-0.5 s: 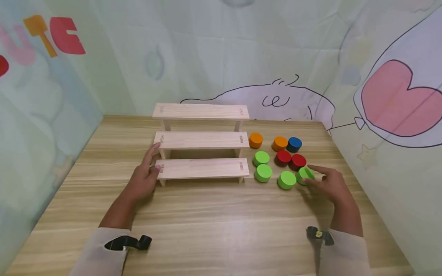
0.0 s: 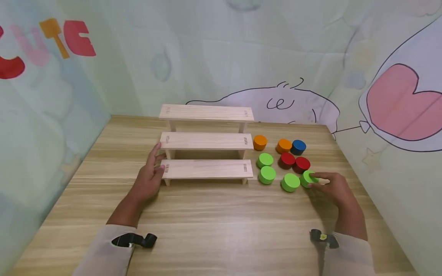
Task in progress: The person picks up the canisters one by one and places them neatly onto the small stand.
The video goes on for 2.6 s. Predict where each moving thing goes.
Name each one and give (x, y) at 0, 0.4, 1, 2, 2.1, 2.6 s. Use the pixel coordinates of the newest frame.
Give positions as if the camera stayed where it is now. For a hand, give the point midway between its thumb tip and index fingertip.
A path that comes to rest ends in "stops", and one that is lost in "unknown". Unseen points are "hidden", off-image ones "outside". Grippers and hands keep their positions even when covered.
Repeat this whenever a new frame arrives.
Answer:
green round canister: (309, 179) (310, 179) (316, 172) (298, 132) (294, 126) (263, 99)
right hand: (299, 180) (300, 179) (307, 170) (288, 131) (285, 124) (257, 99)

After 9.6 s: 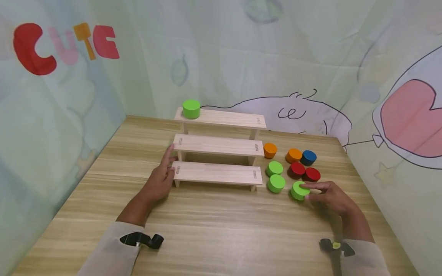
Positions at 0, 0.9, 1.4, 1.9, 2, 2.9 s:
green round canister: (300, 191) (303, 171) (302, 154) (289, 125) (286, 121) (242, 102)
right hand: (292, 190) (297, 170) (295, 154) (281, 125) (277, 121) (237, 100)

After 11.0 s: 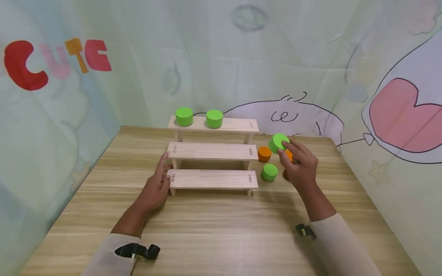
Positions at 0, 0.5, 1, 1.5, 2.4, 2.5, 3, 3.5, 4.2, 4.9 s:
green round canister: (279, 143) (263, 117) (249, 110) (247, 118) stops
right hand: (272, 147) (256, 119) (242, 111) (240, 118) (242, 116) (244, 116) (259, 124) (264, 145) (263, 160) (262, 166)

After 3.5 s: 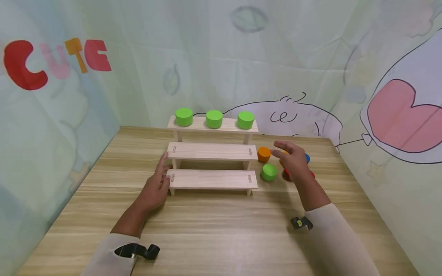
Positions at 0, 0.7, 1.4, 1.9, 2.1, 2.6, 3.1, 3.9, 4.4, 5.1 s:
green round canister: (269, 172) (269, 172) (269, 172) (268, 172) (268, 172) (268, 172) (268, 172) (273, 165) (280, 152) (272, 140)
right hand: (263, 146) (262, 160) (262, 166) (259, 171) (259, 172) (260, 172) (261, 172) (263, 163) (270, 151) (262, 140)

